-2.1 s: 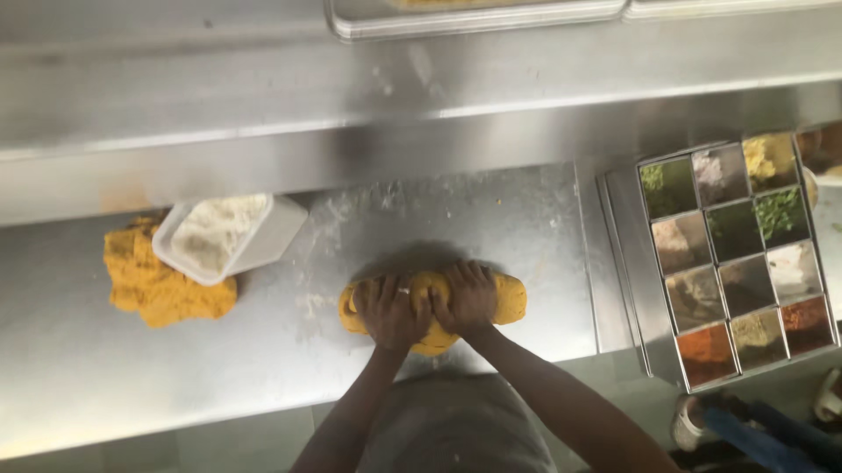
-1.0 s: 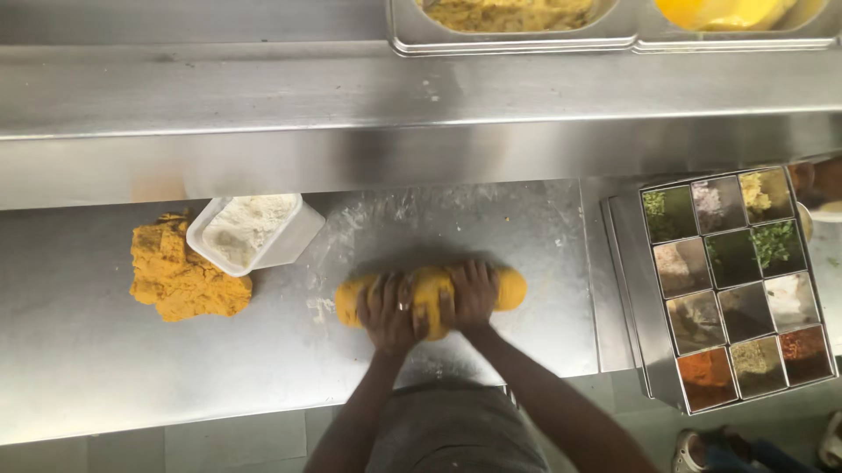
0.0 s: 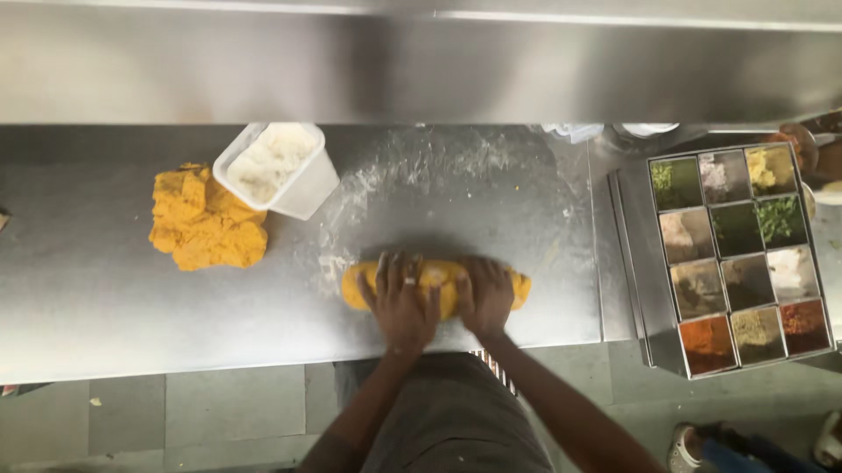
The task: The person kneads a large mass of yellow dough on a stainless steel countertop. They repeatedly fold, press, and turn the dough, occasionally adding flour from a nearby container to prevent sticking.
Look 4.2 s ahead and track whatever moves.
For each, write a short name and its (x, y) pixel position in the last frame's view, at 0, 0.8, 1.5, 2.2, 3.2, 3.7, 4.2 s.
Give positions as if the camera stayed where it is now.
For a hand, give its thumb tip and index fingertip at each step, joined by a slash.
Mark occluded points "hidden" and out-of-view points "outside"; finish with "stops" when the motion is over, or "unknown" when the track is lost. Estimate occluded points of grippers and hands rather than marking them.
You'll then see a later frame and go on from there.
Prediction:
smooth yellow dough log: (435, 288) (438, 245) (439, 244) (443, 219) (436, 258) (441, 284) (439, 278)
left hand: (433, 284)/(414, 258) (412, 234)/(377, 193) (413, 227)/(405, 200) (451, 138)/(432, 138) (427, 199)/(416, 212) (439, 249)/(429, 230) (435, 241)/(423, 246)
right hand: (460, 274)/(461, 259) (462, 226)/(471, 202) (480, 241)/(485, 236) (456, 157)/(465, 172) (444, 207)/(451, 207) (440, 246)/(442, 231) (441, 237)/(448, 238)

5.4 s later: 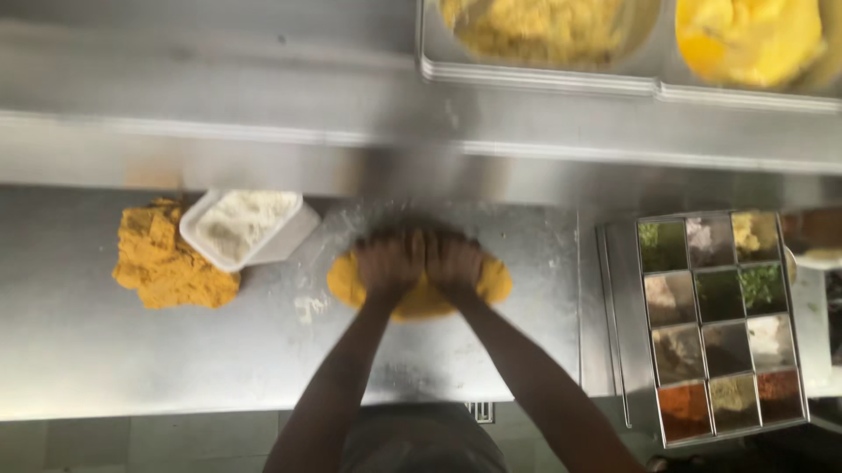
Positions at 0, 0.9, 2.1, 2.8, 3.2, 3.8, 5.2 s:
smooth yellow dough log: (421, 280) (420, 326) (413, 304) (394, 302) (394, 302) (394, 302) (431, 250)
left hand: (417, 242)/(401, 246) (419, 337)/(408, 306) (382, 301)/(364, 263) (221, 336)/(247, 324) (242, 332)/(259, 322) (259, 336)/(265, 322) (420, 259)/(432, 206)
right hand: (426, 244)/(431, 234) (423, 334)/(439, 299) (450, 279)/(458, 255) (295, 193)/(281, 171) (272, 191)/(274, 171) (399, 246)/(404, 234) (474, 276)/(487, 266)

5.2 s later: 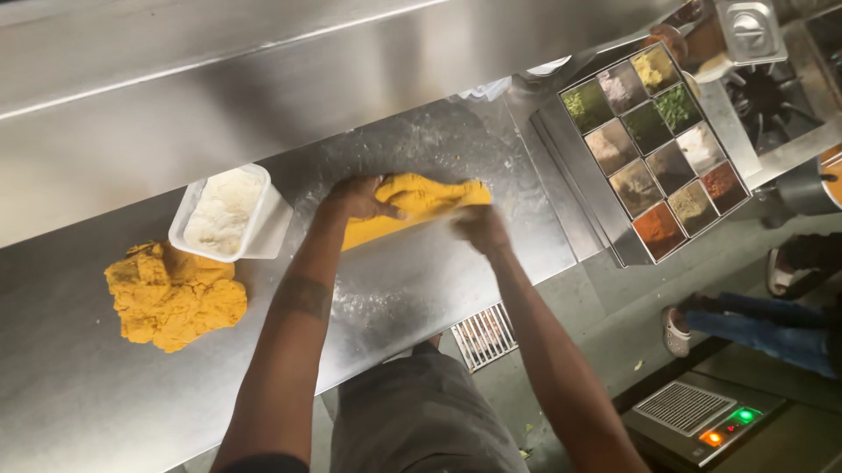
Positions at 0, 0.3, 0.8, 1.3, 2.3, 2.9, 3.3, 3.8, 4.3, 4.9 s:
smooth yellow dough log: (408, 205) (410, 194) (404, 246) (417, 231) (424, 270) (426, 262) (406, 224) (412, 258) (394, 222) (416, 280)
left hand: (401, 220)/(391, 172) (407, 210)/(391, 170) (430, 302)/(412, 244) (427, 253)/(408, 220) (397, 237)/(381, 241) (412, 250)/(394, 247) (376, 162)/(366, 199) (408, 276)/(380, 253) (366, 186)/(361, 217) (406, 281)/(380, 261)
right hand: (453, 218)/(460, 206) (446, 221)/(444, 215) (476, 196)/(493, 185) (447, 211)/(472, 195) (445, 213)/(454, 220) (447, 237)/(445, 231) (436, 160)/(430, 162) (423, 265)/(422, 242) (389, 175)/(402, 187) (413, 271)/(412, 254)

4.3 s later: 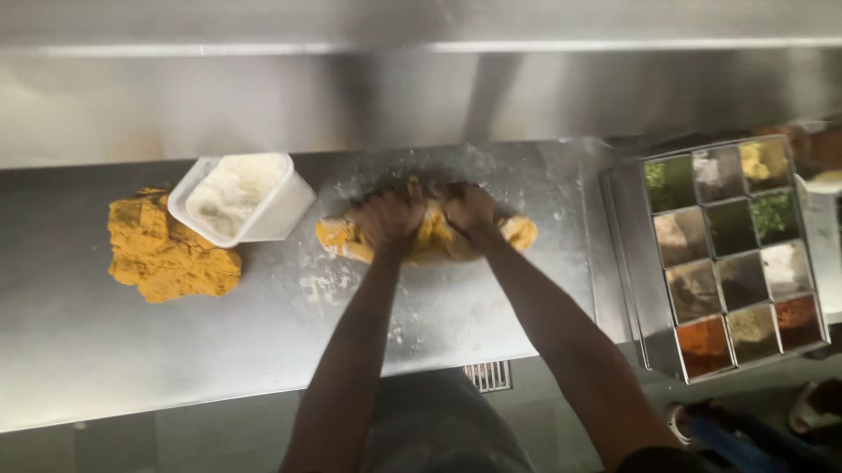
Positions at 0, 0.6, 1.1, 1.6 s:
smooth yellow dough log: (426, 233) (425, 299) (432, 257) (428, 293)
left hand: (411, 187)/(397, 215) (415, 301)/(398, 270) (414, 198)/(402, 219) (415, 263)/(402, 249)
right hand: (438, 183)/(448, 198) (427, 291)/(432, 272) (424, 205)/(438, 221) (425, 253)/(430, 252)

